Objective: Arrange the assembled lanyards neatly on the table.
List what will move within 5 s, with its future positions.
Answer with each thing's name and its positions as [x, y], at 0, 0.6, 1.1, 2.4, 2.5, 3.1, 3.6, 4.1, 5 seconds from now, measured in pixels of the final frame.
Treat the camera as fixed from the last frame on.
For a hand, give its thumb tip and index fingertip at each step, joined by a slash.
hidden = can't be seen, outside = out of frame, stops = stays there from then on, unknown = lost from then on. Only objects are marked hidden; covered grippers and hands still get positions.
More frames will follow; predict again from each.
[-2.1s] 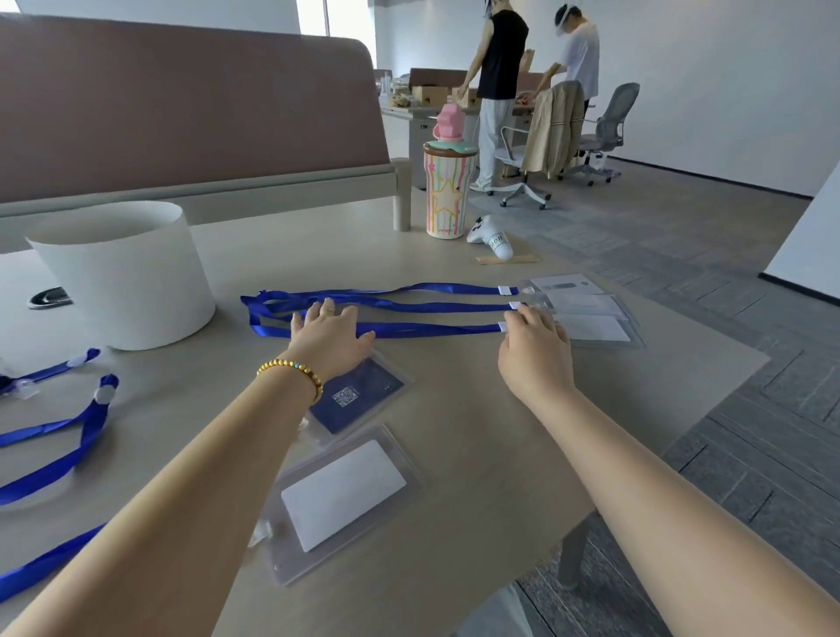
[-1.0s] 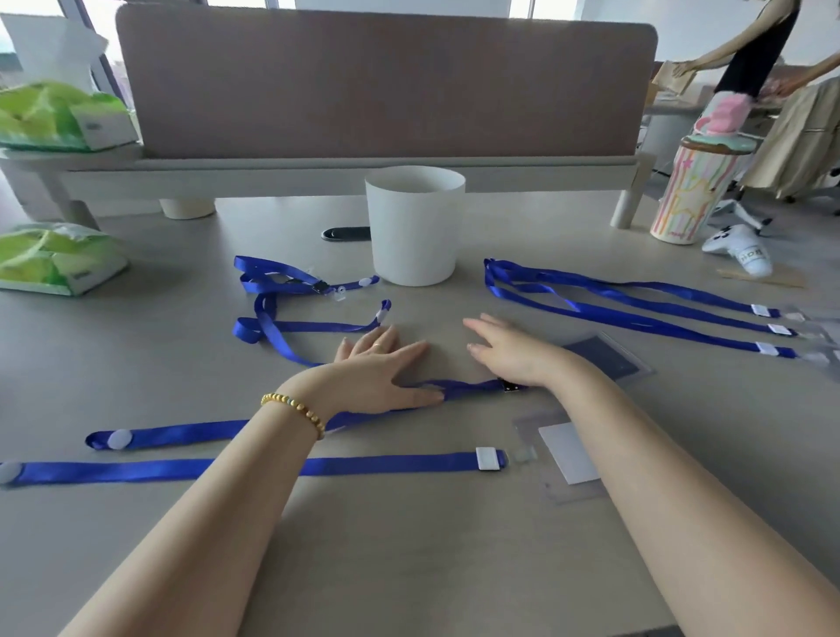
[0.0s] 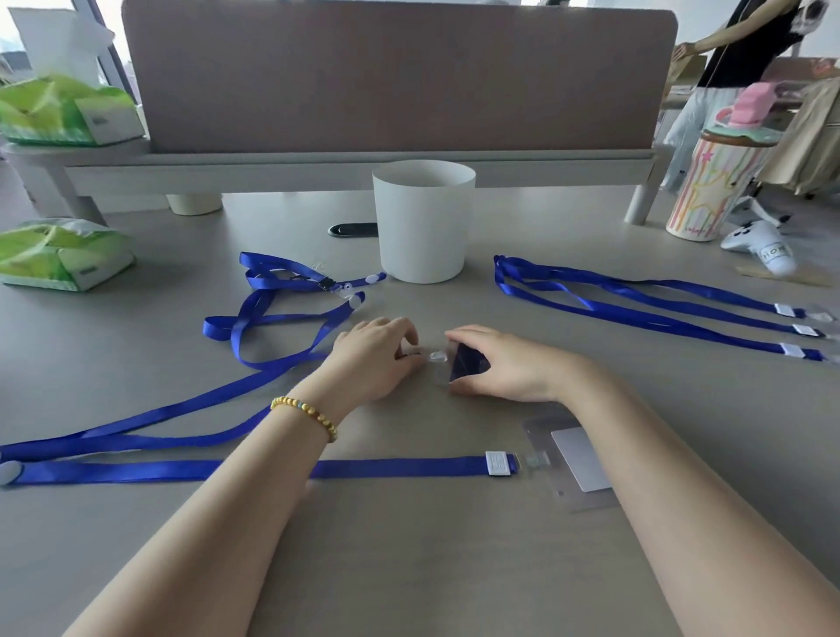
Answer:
badge holder with dark blue card: [469, 361] [458, 365] [426, 321] [382, 297] [384, 298] [406, 293] [405, 288] [439, 307] [442, 342]
blue lanyard with black buckle: [210, 401] [207, 420] [207, 426] [229, 429] [231, 429] [236, 429] [226, 434] [204, 451] [208, 449]
left hand: [424, 350]/[414, 339] [404, 362]/[397, 368] [400, 324]/[417, 338] [418, 314]/[429, 321] [424, 312]/[430, 319] [422, 315]/[440, 312] [416, 305]/[443, 311] [380, 293]/[377, 309] [421, 320]/[414, 315]
right hand: [443, 383]/[442, 327] [439, 387]/[434, 326] [439, 324]/[435, 314] [440, 316]/[434, 319] [444, 315]/[435, 314] [460, 305]/[445, 295] [467, 315]/[458, 313] [492, 325]/[463, 323] [433, 317]/[423, 331]

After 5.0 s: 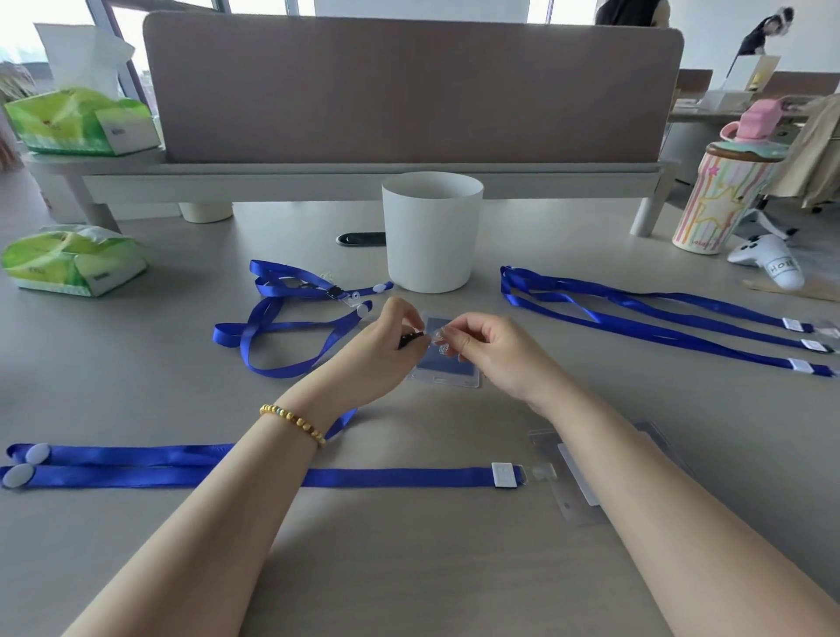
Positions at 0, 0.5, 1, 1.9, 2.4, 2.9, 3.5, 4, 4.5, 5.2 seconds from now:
blue lanyard with black buckle: [217, 454] [367, 312] [462, 222] [438, 155] hidden hidden hidden hidden hidden hidden
blue lanyard with white tag and round snap: [266, 336] [266, 336] [266, 336] [266, 336] [266, 336] [266, 336] [335, 390] [347, 381] [324, 390] [373, 356]
looped blue lanyard: [302, 282] [302, 282] [302, 282] [302, 282] [302, 282] [302, 282] [302, 282] [302, 282] [337, 304] [253, 324]
left hand: [428, 330]/[421, 325] [369, 313]/[381, 333] [425, 182]/[461, 170] [415, 142]/[408, 161] [419, 174]/[414, 197] [378, 248]/[376, 251] [387, 320]/[380, 346] [302, 322]/[289, 313] [326, 312]/[316, 280] [218, 320]/[200, 304]
right hand: [440, 327]/[430, 341] [530, 280]/[516, 286] [474, 292]/[466, 297] [462, 134]/[456, 151] [450, 177]/[440, 190] [458, 293]/[440, 286] [451, 349]/[447, 350] [457, 347]/[450, 345] [350, 382]/[376, 363] [452, 394]/[442, 395]

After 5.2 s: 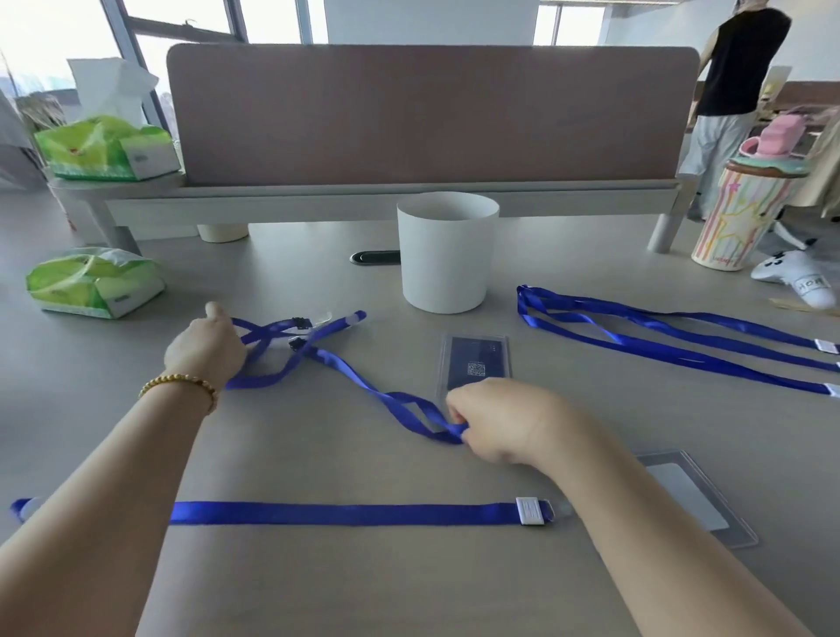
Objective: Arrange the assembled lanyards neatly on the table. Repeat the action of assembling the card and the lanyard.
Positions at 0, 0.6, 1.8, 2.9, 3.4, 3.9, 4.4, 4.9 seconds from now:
badge holder with dark blue card: [475, 368] [475, 368] [475, 367] [462, 345] [436, 354] [473, 318] [453, 327] [461, 320]
blue lanyard with white tag and round snap: [400, 405] [384, 389] [440, 484] [445, 494] [443, 468] [440, 457] stops
looped blue lanyard: [269, 348] [234, 371] stops
left hand: [234, 343]/[216, 326] [321, 339]/[319, 345] [389, 338]/[393, 345] [424, 346]/[431, 344] [384, 337]/[403, 335] [381, 346]/[401, 352] [406, 352]/[411, 349] [402, 340]/[407, 343]
right hand: [471, 422]/[461, 422] [391, 390]/[399, 378] [489, 361]/[499, 350] [481, 338]/[467, 315] [493, 344]/[460, 308] [534, 332]/[505, 290] [517, 332]/[481, 282] [528, 328]/[494, 278]

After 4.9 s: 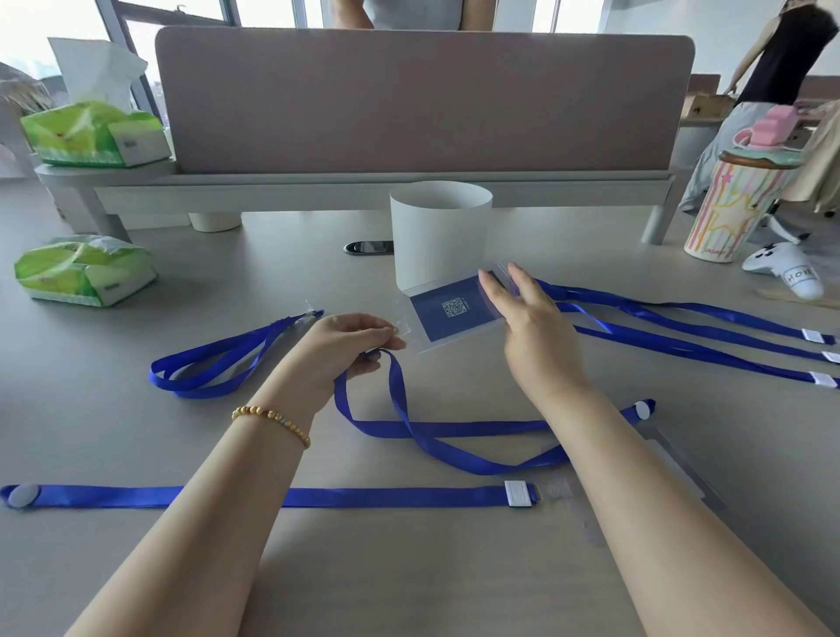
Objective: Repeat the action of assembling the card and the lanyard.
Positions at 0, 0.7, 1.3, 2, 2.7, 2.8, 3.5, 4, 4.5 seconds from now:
badge holder with dark blue card: [454, 309] [451, 307] [475, 294] [455, 307] [455, 304] [453, 308] [501, 386] [466, 348] [468, 346]
blue lanyard with white tag and round snap: [429, 440] [431, 433] [433, 440] [448, 446] [454, 437] [455, 436] [466, 451] stops
left hand: [394, 328]/[400, 331] [383, 317]/[395, 322] [394, 340]/[397, 349] [410, 338]/[421, 349] [405, 300]/[410, 328] [400, 310]/[407, 329] [440, 353]/[437, 363] [432, 342]/[438, 351] [432, 342]/[442, 353]
right hand: [521, 317]/[487, 267] [518, 317]/[488, 264] [534, 306]/[514, 255] [517, 316]/[491, 265] [522, 318]/[492, 264] [521, 321]/[487, 267] [442, 357]/[452, 336] [451, 334]/[449, 329] [444, 334]/[440, 338]

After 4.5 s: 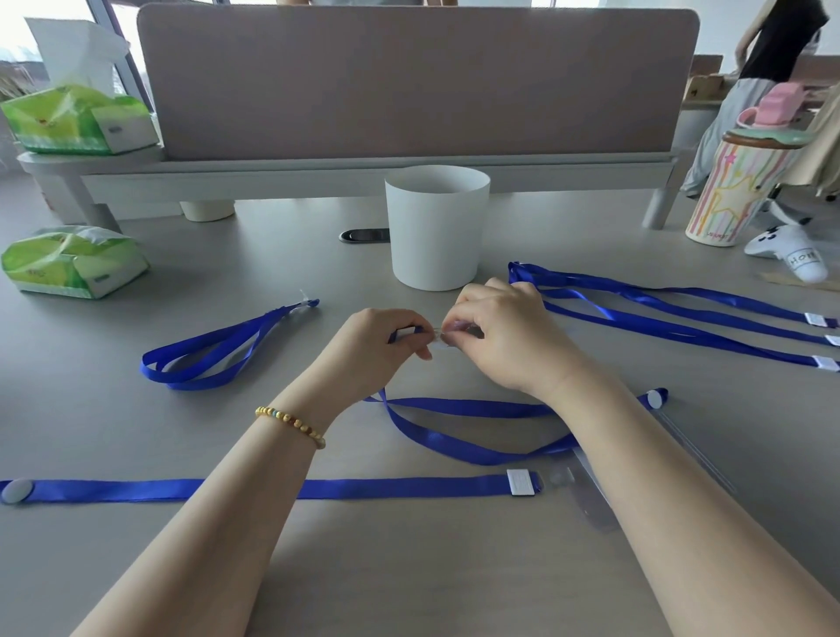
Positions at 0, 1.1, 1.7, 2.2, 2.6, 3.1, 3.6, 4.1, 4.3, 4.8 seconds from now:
badge holder with dark blue card: [466, 334] [474, 324] [498, 299] [801, 346] outside outside outside stops
blue lanyard with white tag and round snap: [466, 439] [469, 427] [476, 439] [609, 253] [649, 356] [623, 359] [611, 336] [602, 332] [672, 341] [672, 341]
badge holder with white card: [595, 486] [595, 486] [595, 486] [595, 486] [595, 486] [595, 486] [595, 486] [595, 486] [595, 486] [586, 443]
left hand: [429, 330]/[439, 341] [400, 312]/[415, 323] [453, 312]/[449, 339] [574, 221]/[593, 210] [672, 347]/[652, 341] [780, 397]/[764, 343] [758, 378]/[713, 335] [724, 358]/[699, 314] [682, 363]/[678, 330] [551, 458]/[528, 388]
right hand: [441, 322]/[437, 326] [490, 293]/[511, 303] [549, 292]/[544, 290] outside outside outside outside outside [821, 382]/[799, 355] [594, 400]/[574, 377]

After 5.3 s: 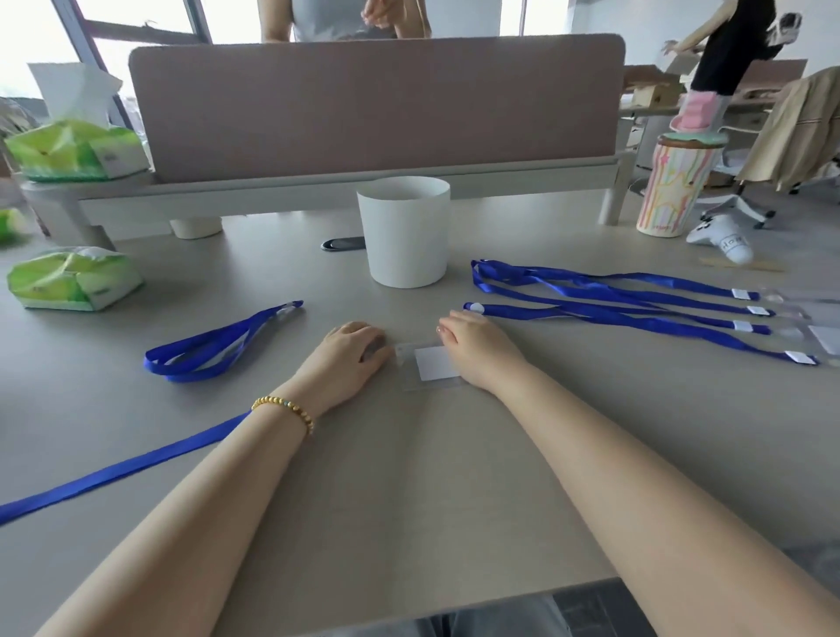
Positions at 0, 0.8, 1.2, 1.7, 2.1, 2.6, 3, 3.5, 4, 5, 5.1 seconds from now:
blue lanyard with white tag: [177, 449] [157, 444] [160, 451] [150, 453] [155, 453] [164, 446] [159, 451] [168, 442] [172, 434] stops
badge holder with white card: [437, 364] [434, 359] [371, 304] [368, 312] [372, 302] [369, 301] [374, 301] [379, 305] [351, 307] [404, 343] [404, 343]
left hand: [389, 347]/[382, 341] [375, 354]/[381, 353] [362, 321]/[364, 320] [369, 328]/[373, 334] [372, 331]/[388, 332] [372, 329]/[392, 332] [379, 331]/[395, 336] [374, 324]/[398, 325] [375, 320]/[396, 323] [375, 328]/[374, 327] [383, 329]/[380, 325]
right hand: [447, 326]/[455, 348] [435, 298]/[444, 296] [382, 329]/[381, 309] [392, 322]/[380, 313] [386, 321]/[397, 328] [409, 340]/[408, 345] [408, 338]/[405, 347] [408, 312]/[399, 324] [406, 318]/[394, 301] [387, 312]/[384, 318] [388, 319]/[397, 329]

